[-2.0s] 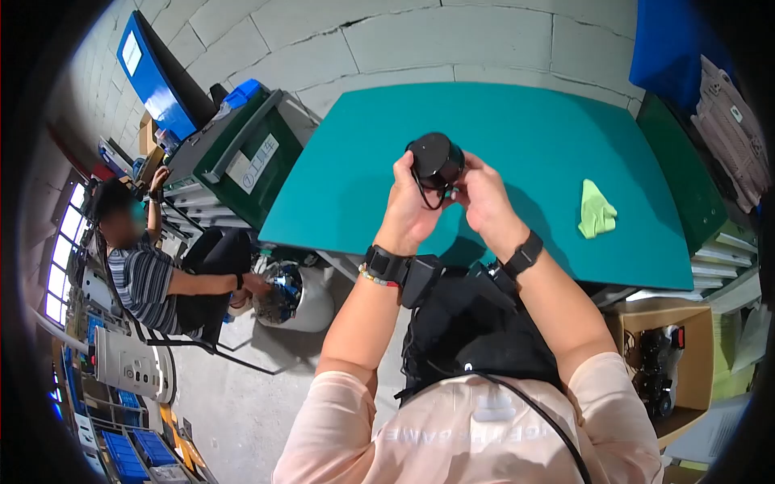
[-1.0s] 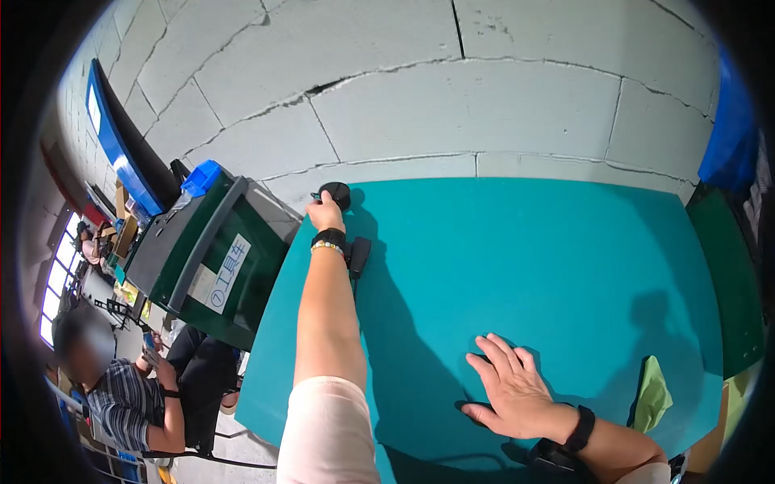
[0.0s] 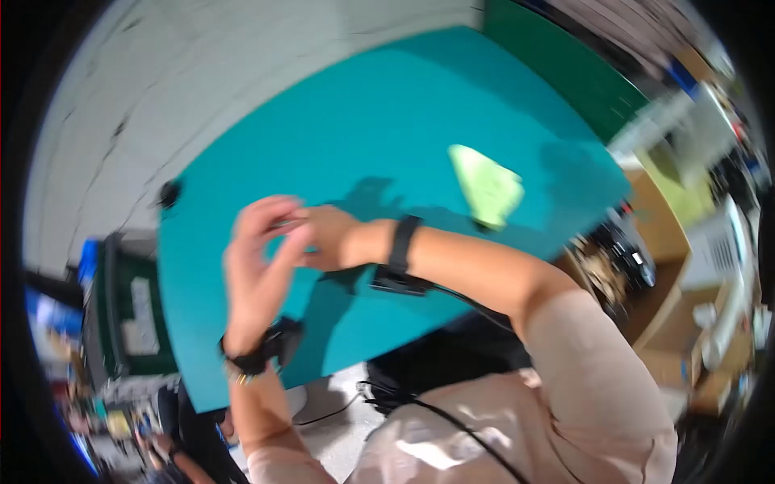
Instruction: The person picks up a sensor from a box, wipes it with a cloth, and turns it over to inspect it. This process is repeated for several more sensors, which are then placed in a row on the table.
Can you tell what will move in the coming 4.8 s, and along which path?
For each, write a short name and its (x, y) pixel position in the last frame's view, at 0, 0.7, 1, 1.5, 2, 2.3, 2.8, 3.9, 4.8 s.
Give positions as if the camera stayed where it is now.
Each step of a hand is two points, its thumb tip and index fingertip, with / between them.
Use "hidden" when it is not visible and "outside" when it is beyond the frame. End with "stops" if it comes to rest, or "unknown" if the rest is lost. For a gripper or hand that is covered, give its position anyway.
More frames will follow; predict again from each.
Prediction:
black cylindrical sensor with cable: hidden hidden hidden (615, 239) (705, 204) (592, 218) (338, 268) (325, 273) (282, 212)
light green cloth: (487, 186) (487, 186) (487, 186) (487, 186) (487, 186) (487, 186) (487, 186) (304, 276) (273, 216)
left hand: (305, 233)/(296, 207) (316, 303)/(321, 312) (320, 302)/(325, 316) (309, 302)/(315, 316) (310, 305)/(317, 312) (356, 317)/(343, 288) (337, 294)/(318, 260) (332, 296)/(299, 252) (290, 229)/(271, 193)
right hand: (301, 261)/(286, 238) (619, 261)/(622, 267) (605, 237)/(624, 229) (627, 229)/(631, 231) (712, 219)/(700, 182) (574, 271)/(618, 143) (377, 284)/(358, 224) (301, 254)/(295, 239) (301, 177)/(301, 164)

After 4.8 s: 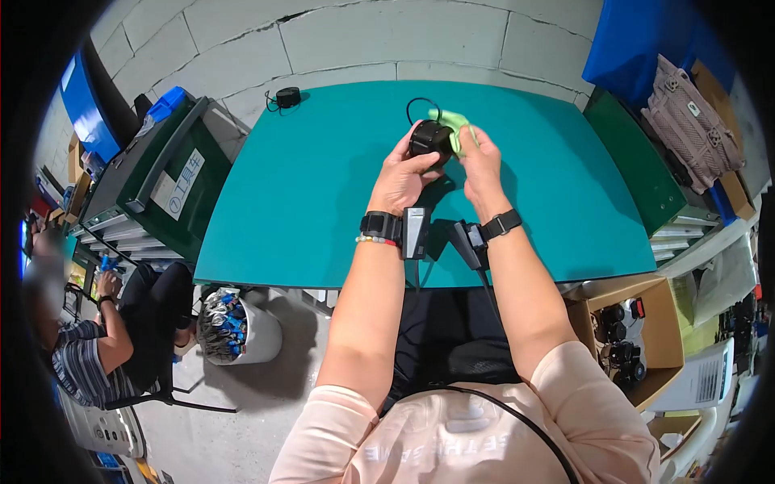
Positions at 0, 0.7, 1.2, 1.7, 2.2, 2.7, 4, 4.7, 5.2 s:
black cylindrical sensor with cable: (430, 142) (415, 142) (435, 153) (440, 152) (337, 152) (339, 156) (363, 140) (371, 131) (432, 147)
light green cloth: (452, 127) (440, 132) (524, 173) stops
left hand: (435, 153)/(425, 126) (393, 134)/(412, 138) (409, 133)/(433, 147) (428, 142)/(444, 146) (310, 158)/(350, 137) (311, 160)/(351, 144) (331, 140)/(369, 128) (343, 136)/(376, 133) (445, 166)/(418, 133)
right hand: (459, 128)/(455, 123) (448, 130)/(444, 130) (492, 148)/(496, 129) (466, 151)/(460, 150) (477, 145)/(477, 153) (510, 130)/(507, 123) (435, 127)/(434, 107) (460, 134)/(452, 130) (449, 135)/(442, 133)

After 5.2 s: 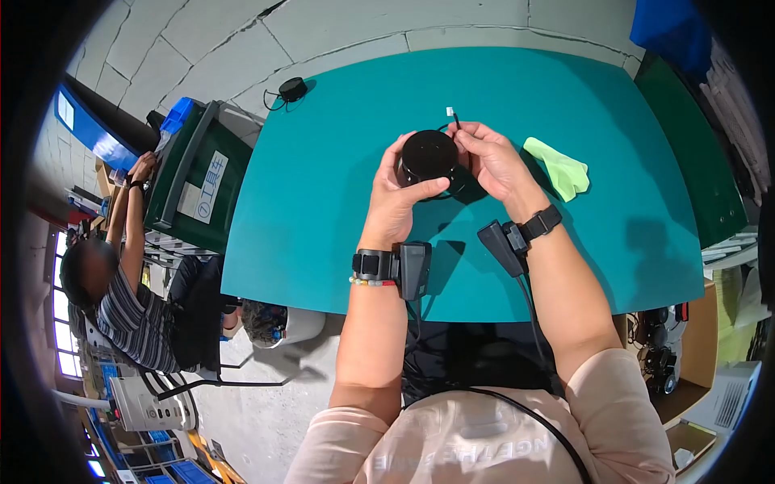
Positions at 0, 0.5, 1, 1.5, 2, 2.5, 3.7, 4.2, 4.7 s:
black cylindrical sensor with cable: (430, 160) (430, 167) (372, 150) (286, 122) (283, 115) (283, 107) stops
left hand: (448, 183)/(418, 136) (441, 169)/(415, 130) (371, 136)/(356, 113) (276, 112)/(266, 119) (293, 126)/(269, 119) (289, 122)/(271, 112) (368, 217)/(375, 205) (359, 217)/(358, 202) (343, 225)/(338, 211)
right hand: (461, 131)/(453, 127) (465, 127)/(456, 118) (441, 154)/(432, 147) (442, 162)/(430, 160) (441, 166)/(430, 163) (442, 164)/(430, 163) (514, 152)/(505, 146) (679, 372)/(676, 377) (657, 380)/(666, 385)

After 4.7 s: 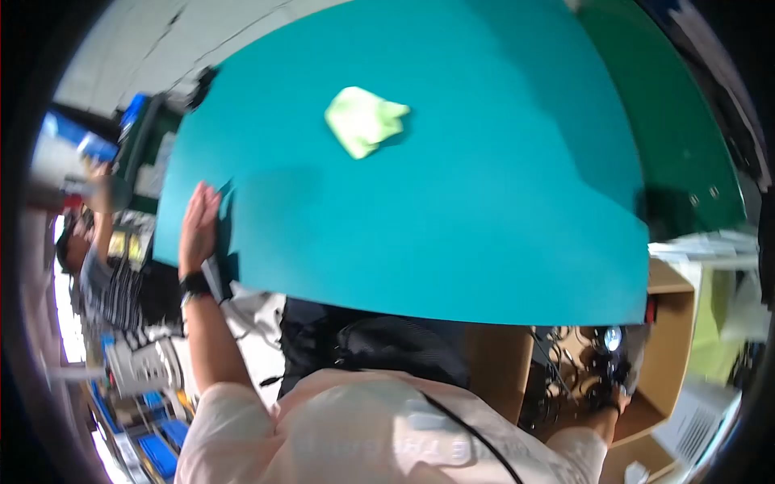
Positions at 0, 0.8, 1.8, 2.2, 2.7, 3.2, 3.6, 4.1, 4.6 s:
black sensor with blue label: hidden hidden (195, 123) (214, 126) (226, 136) (234, 127) (228, 130) (219, 131) (233, 144)
left hand: (196, 197)/(204, 184) (196, 195)/(209, 179) (168, 117)/(198, 102) (200, 130)/(221, 109) (209, 142)/(227, 113) (218, 134)/(241, 120) (222, 155)/(228, 112) (218, 161)/(219, 111) (234, 177)/(230, 124)
right hand: (610, 384)/(622, 391) (666, 395)/(670, 397) (189, 153)/(188, 87) (208, 149)/(220, 84) (233, 143)/(236, 107) (235, 137)/(244, 103) (217, 132)/(247, 96) (212, 151)/(236, 98) (228, 131)/(249, 112)

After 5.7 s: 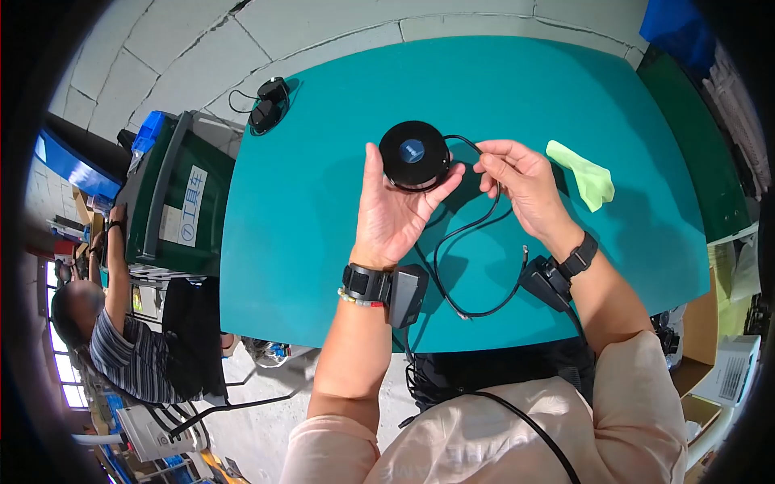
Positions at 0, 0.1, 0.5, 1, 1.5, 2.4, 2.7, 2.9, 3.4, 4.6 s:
black sensor with blue label: (414, 156) (404, 157) (378, 152) (273, 190) (294, 192) (417, 184) (412, 180) (409, 183) (406, 200) (431, 155)
left hand: (369, 144)/(430, 144) (374, 145)/(423, 142) (353, 144)/(388, 133) (242, 203)/(273, 165) (257, 188)/(304, 176) (376, 155)/(442, 168) (366, 156)/(434, 160) (362, 155)/(441, 148) (345, 170)/(439, 170) (408, 153)/(428, 158)
right hand: (489, 158)/(477, 151) (481, 164)/(467, 155) (447, 220)/(425, 186) (479, 175)/(479, 182) (507, 146)/(504, 147) (511, 139)/(505, 126) (507, 146)/(503, 134) (496, 160)/(493, 147) (470, 198)/(467, 191) (471, 175)/(450, 181)

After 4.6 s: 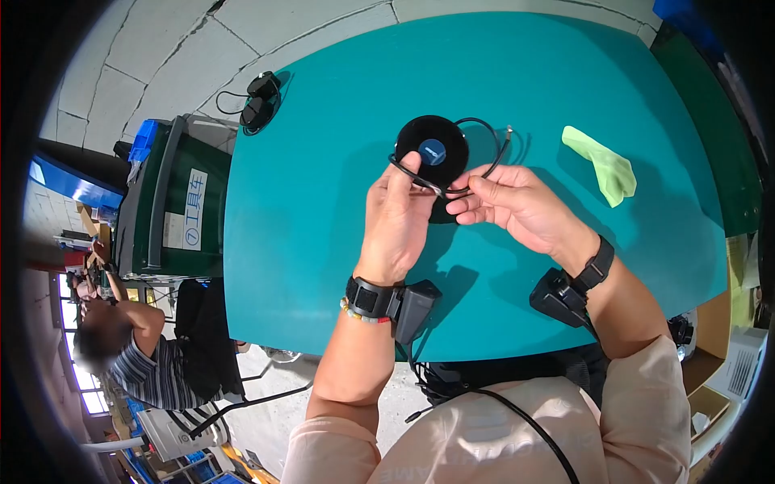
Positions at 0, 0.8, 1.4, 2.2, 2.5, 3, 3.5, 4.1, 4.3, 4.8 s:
black sensor with blue label: (431, 152) (422, 136) (451, 158) (462, 154) (464, 152) (437, 158) (243, 154) (244, 144) stops
left hand: (404, 153)/(428, 156) (394, 157)/(411, 142) (416, 167)/(445, 155) (427, 171)/(442, 157) (440, 173)/(435, 138) (419, 168)/(423, 153) (245, 156)/(251, 159) (235, 151)/(230, 158) (230, 150)/(227, 160) (293, 126)/(303, 129)
right hand: (477, 174)/(454, 181) (478, 192)/(481, 215) (503, 156)/(503, 137) (490, 164)/(483, 143) (496, 160)/(482, 146) (473, 169)/(475, 137) (473, 175)/(471, 134) (469, 179)/(462, 141) stops

